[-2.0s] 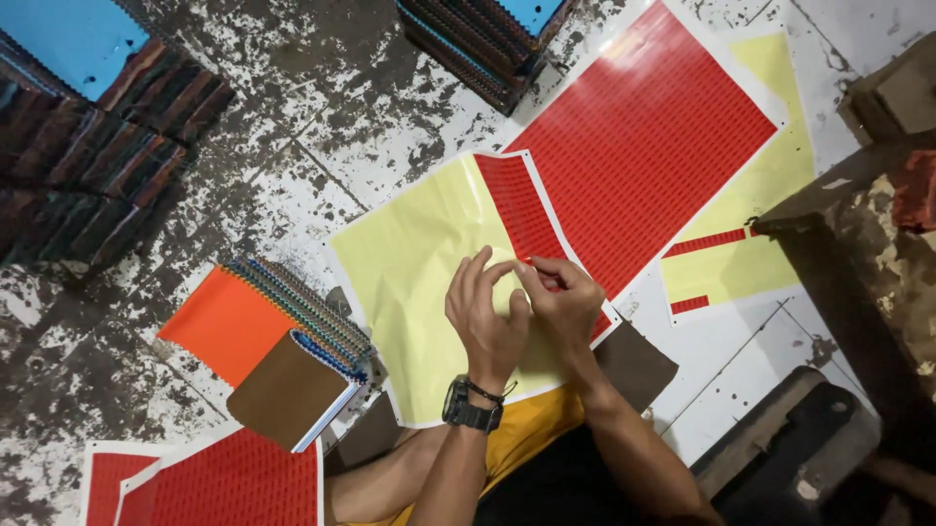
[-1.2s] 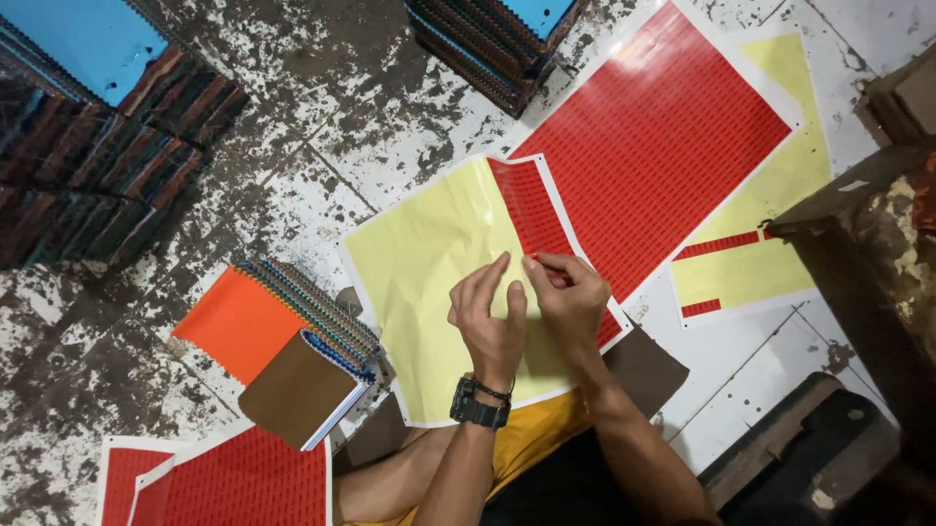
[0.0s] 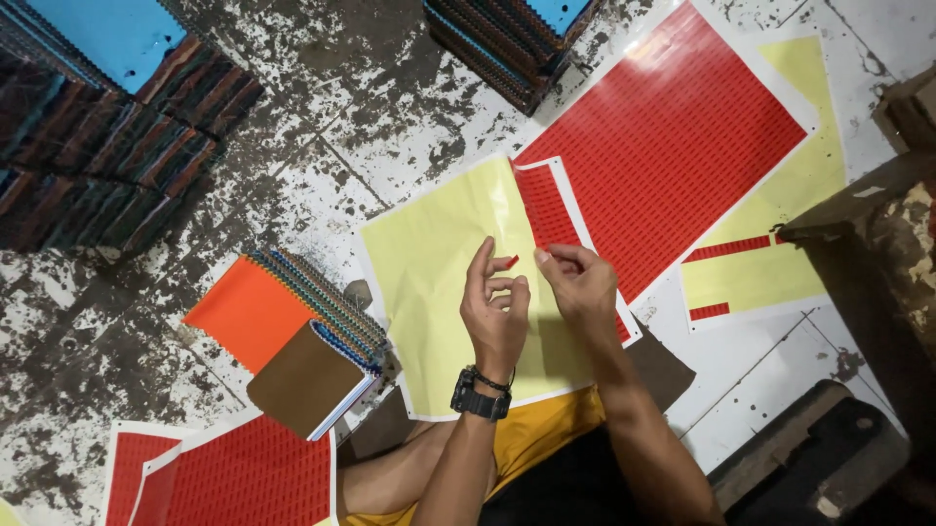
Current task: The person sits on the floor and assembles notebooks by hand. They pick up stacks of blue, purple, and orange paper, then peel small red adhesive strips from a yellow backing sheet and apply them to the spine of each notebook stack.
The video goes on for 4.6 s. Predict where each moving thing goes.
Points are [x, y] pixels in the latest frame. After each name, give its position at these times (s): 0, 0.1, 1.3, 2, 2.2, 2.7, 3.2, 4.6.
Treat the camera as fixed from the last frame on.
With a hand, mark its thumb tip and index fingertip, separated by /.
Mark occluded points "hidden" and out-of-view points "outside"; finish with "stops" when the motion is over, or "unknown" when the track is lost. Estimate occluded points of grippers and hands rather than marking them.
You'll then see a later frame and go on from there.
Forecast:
small red sticker: [512, 262] [513, 260] [504, 251] [491, 250] [490, 250] [475, 251] [467, 257] hidden
small red sticker: hidden hidden [478, 231] [465, 227] [463, 227] [443, 235] [438, 241] [166, 386]
small red sticker: hidden hidden [541, 244] [512, 263] [511, 263] [498, 264] [487, 269] hidden
small red sticker: hidden hidden hidden hidden hidden [473, 313] [468, 316] [249, 515]
left hand: [519, 281]/[486, 240] [519, 281]/[488, 240] [516, 272]/[469, 227] [512, 271]/[471, 233] [502, 268]/[467, 234] [431, 269]/[424, 238] [430, 272]/[423, 244] [162, 440]/[232, 397]
right hand: [534, 254]/[549, 248] [533, 252]/[548, 245] [531, 251]/[545, 248] [527, 244]/[544, 238] [533, 240]/[545, 237] [536, 246]/[552, 234] [533, 242]/[543, 234] [272, 385]/[255, 376]

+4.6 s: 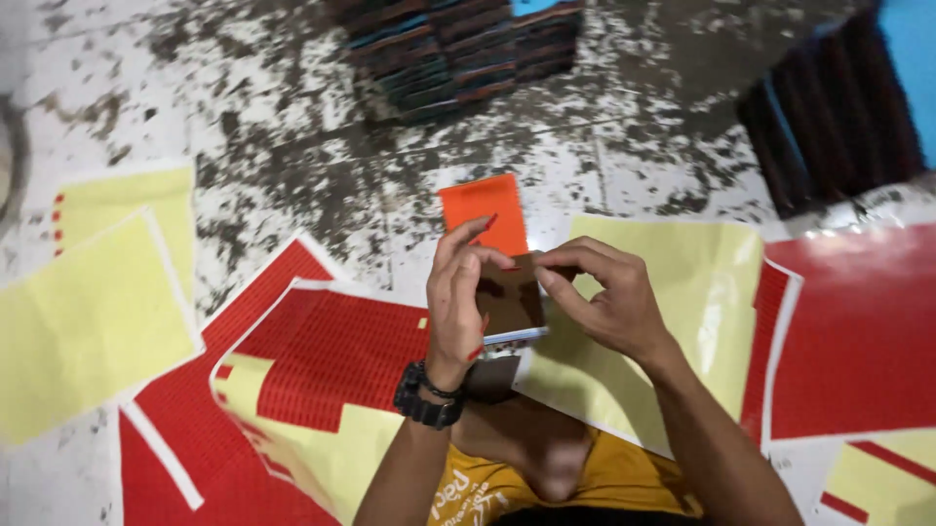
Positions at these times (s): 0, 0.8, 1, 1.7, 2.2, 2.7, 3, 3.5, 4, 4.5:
small red sticker: hidden hidden hidden hidden [431, 199] [455, 198] [455, 198] [455, 193] hidden hidden
small red sticker: [474, 354] hidden hidden hidden hidden hidden hidden hidden hidden [421, 269]
left hand: [468, 255]/[512, 262] [418, 234]/[428, 222] [421, 231]/[431, 221] [429, 223]/[450, 207] [419, 229]/[419, 181] [429, 230]/[422, 179] [419, 228]/[440, 211] [427, 215]/[445, 204] [414, 223]/[432, 197] [417, 222]/[423, 188]
right hand: [540, 274]/[536, 259] [456, 206]/[453, 202] [464, 202]/[459, 203] [476, 197]/[471, 188] [454, 233]/[454, 214] [463, 197]/[466, 201] [465, 200]/[468, 205] [469, 206]/[471, 190] [473, 193]/[477, 195] [461, 227]/[461, 217]

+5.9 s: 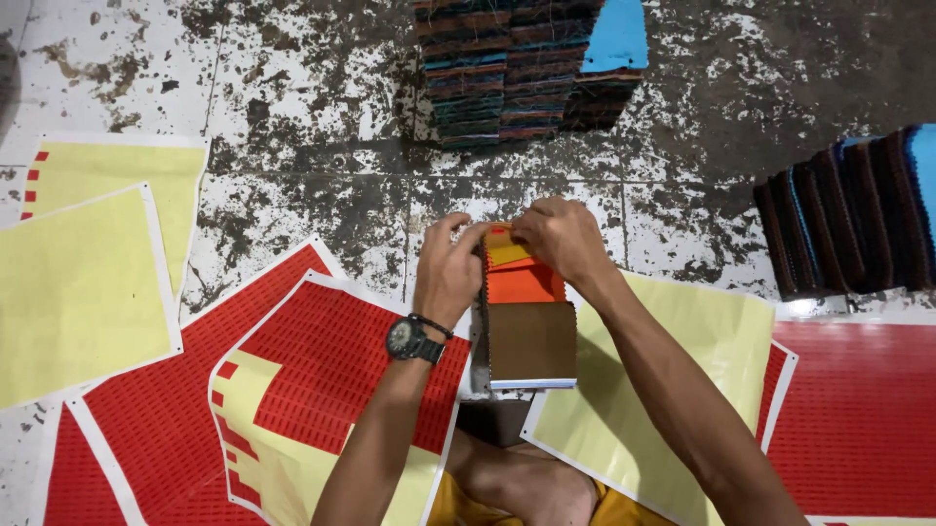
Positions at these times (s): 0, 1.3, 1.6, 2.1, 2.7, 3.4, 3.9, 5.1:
small red sticker: hidden hidden hidden [451, 288] [491, 268] hidden hidden [478, 265]
left hand: [463, 249]/[485, 229] [471, 250]/[492, 238] [473, 244]/[492, 231] [449, 246]/[460, 221] [500, 197]/[509, 197] [476, 252]/[492, 240] [473, 261]/[497, 236] [480, 205]/[491, 202]
right hand: [518, 232]/[520, 231] [505, 245]/[500, 244] [520, 235]/[518, 220] [525, 232]/[534, 241] [504, 248]/[496, 245] [507, 237]/[498, 232] [521, 240]/[517, 216] [524, 269]/[524, 264]

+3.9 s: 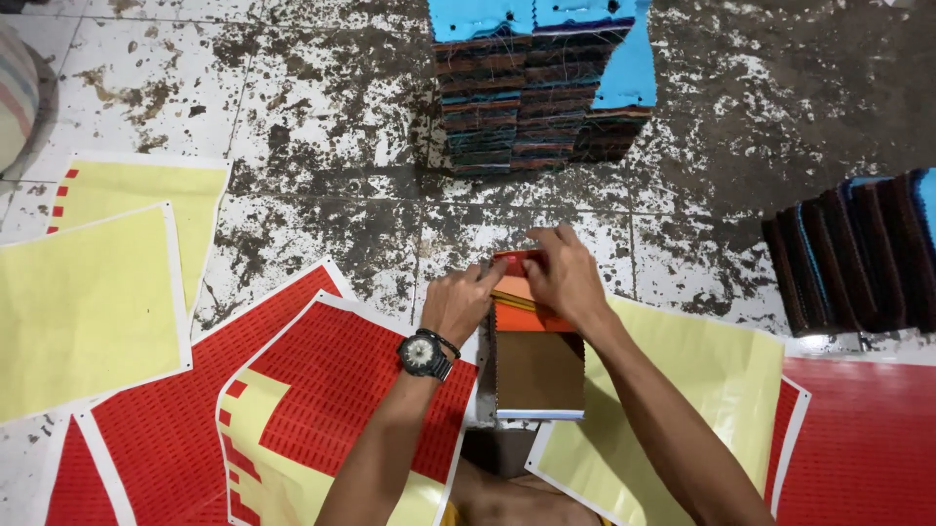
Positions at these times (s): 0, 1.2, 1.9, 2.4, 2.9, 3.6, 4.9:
small red sticker: hidden [486, 293] [503, 296] [509, 267] [504, 258] hidden hidden
left hand: [481, 289]/[505, 265] [490, 234]/[501, 232] [499, 234]/[517, 238] [466, 257]/[475, 248] [482, 274]/[499, 266] [475, 262]/[495, 244] [509, 280]/[511, 266]
right hand: [529, 269]/[526, 245] [531, 298]/[532, 294] [516, 304]/[509, 301] [520, 273]/[515, 273] [513, 274]/[510, 269] [538, 302]/[538, 297] [543, 382]/[543, 375]

